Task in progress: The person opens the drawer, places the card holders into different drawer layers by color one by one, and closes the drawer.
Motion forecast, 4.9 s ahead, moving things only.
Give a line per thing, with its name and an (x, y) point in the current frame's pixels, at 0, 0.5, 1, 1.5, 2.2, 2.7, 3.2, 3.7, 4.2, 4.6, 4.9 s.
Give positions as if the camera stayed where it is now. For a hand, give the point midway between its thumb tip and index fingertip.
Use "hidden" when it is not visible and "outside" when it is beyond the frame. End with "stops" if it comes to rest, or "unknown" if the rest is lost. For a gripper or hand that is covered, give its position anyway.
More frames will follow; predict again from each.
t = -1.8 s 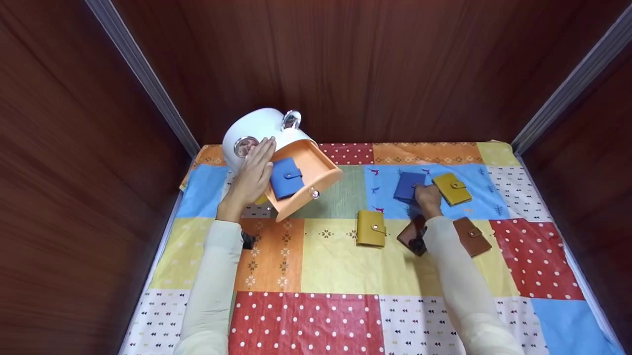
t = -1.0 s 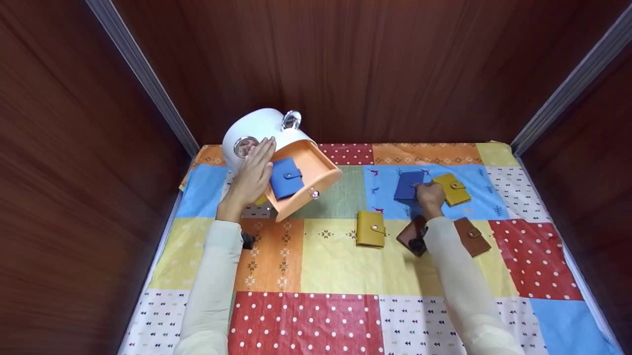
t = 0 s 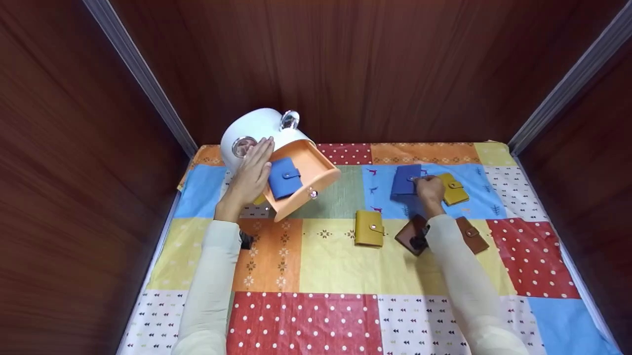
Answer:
blue card holder: (406, 181) (404, 177) (401, 173) (392, 168) (386, 162) (385, 158) (380, 154) (375, 153) (372, 153) (370, 152) (367, 151)
right hand: (419, 177) (421, 171) (416, 168) (408, 161) (402, 156) (400, 153) (396, 148) (391, 148) (388, 148) (387, 146) (383, 145)

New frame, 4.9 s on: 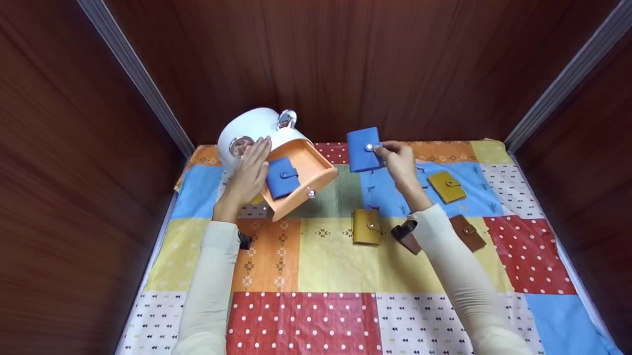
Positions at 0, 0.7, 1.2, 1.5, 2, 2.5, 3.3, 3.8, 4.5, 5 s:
blue card holder: (364, 150) (355, 147) (345, 146) (336, 148) (327, 149) (318, 150) (308, 155) (303, 156) (302, 160) (301, 164)
right hand: (381, 143) (371, 140) (362, 140) (353, 140) (344, 142) (335, 143) (323, 146) (318, 147) (319, 151) (321, 155)

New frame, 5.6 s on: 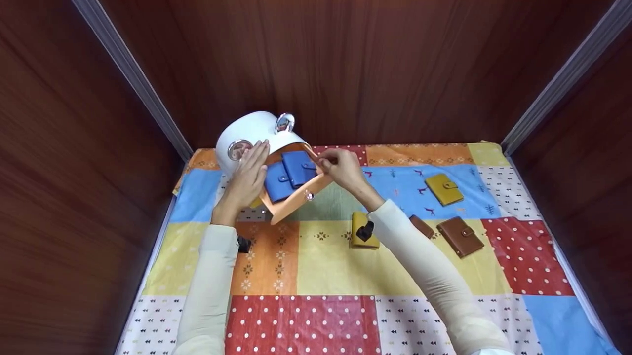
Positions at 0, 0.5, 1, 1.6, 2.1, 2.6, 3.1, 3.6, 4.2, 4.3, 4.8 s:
orange drawer: (298, 182) (298, 182) (298, 182) (298, 183) (298, 182) (296, 182) (296, 181) (293, 180) (290, 175) (289, 174) (287, 170)
right hand: (325, 157) (330, 161) (327, 182) (314, 197) (312, 196) (311, 195) (308, 191) (303, 187) (299, 179) (298, 179) (294, 174)

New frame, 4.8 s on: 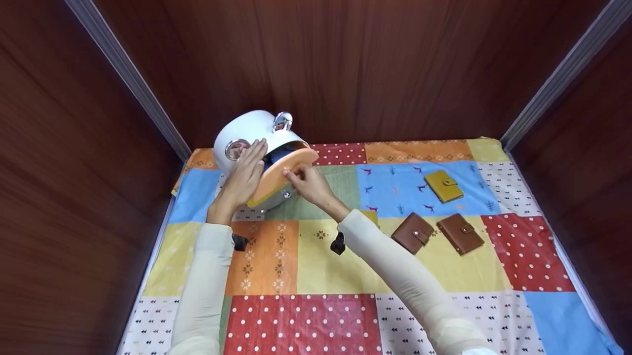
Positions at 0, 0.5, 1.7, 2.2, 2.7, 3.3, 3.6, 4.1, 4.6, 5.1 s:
yellow drawer: (263, 198) (263, 198) (263, 198) (263, 198) (263, 198) (263, 198) (278, 180) stops
right hand: (292, 172) (288, 168) (283, 162) (284, 162) (296, 165) (292, 177) (288, 180) (288, 178) (289, 180) (292, 183)

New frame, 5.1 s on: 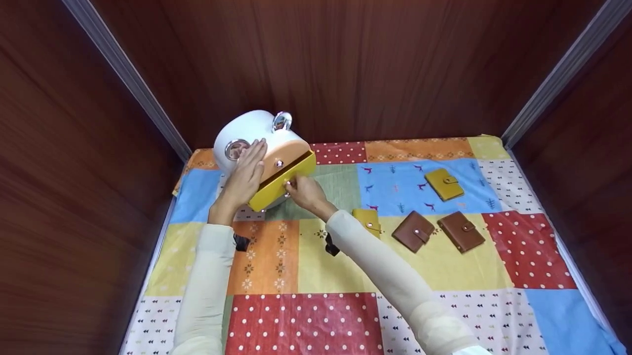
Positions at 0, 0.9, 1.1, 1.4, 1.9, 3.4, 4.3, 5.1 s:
yellow drawer: (282, 180) (287, 184) (287, 185) (289, 186) (291, 189) (296, 192) stops
right hand: (292, 182) (299, 188) (300, 189) (304, 193) (308, 199) (316, 207) (317, 210) (340, 202)

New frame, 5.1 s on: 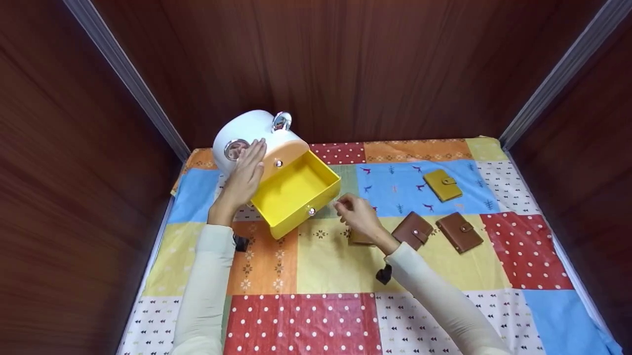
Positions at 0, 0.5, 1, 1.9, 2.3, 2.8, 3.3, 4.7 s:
right hand: (339, 202) (354, 199) (368, 199) (380, 208) (377, 216) (377, 220) (377, 218) (370, 213)

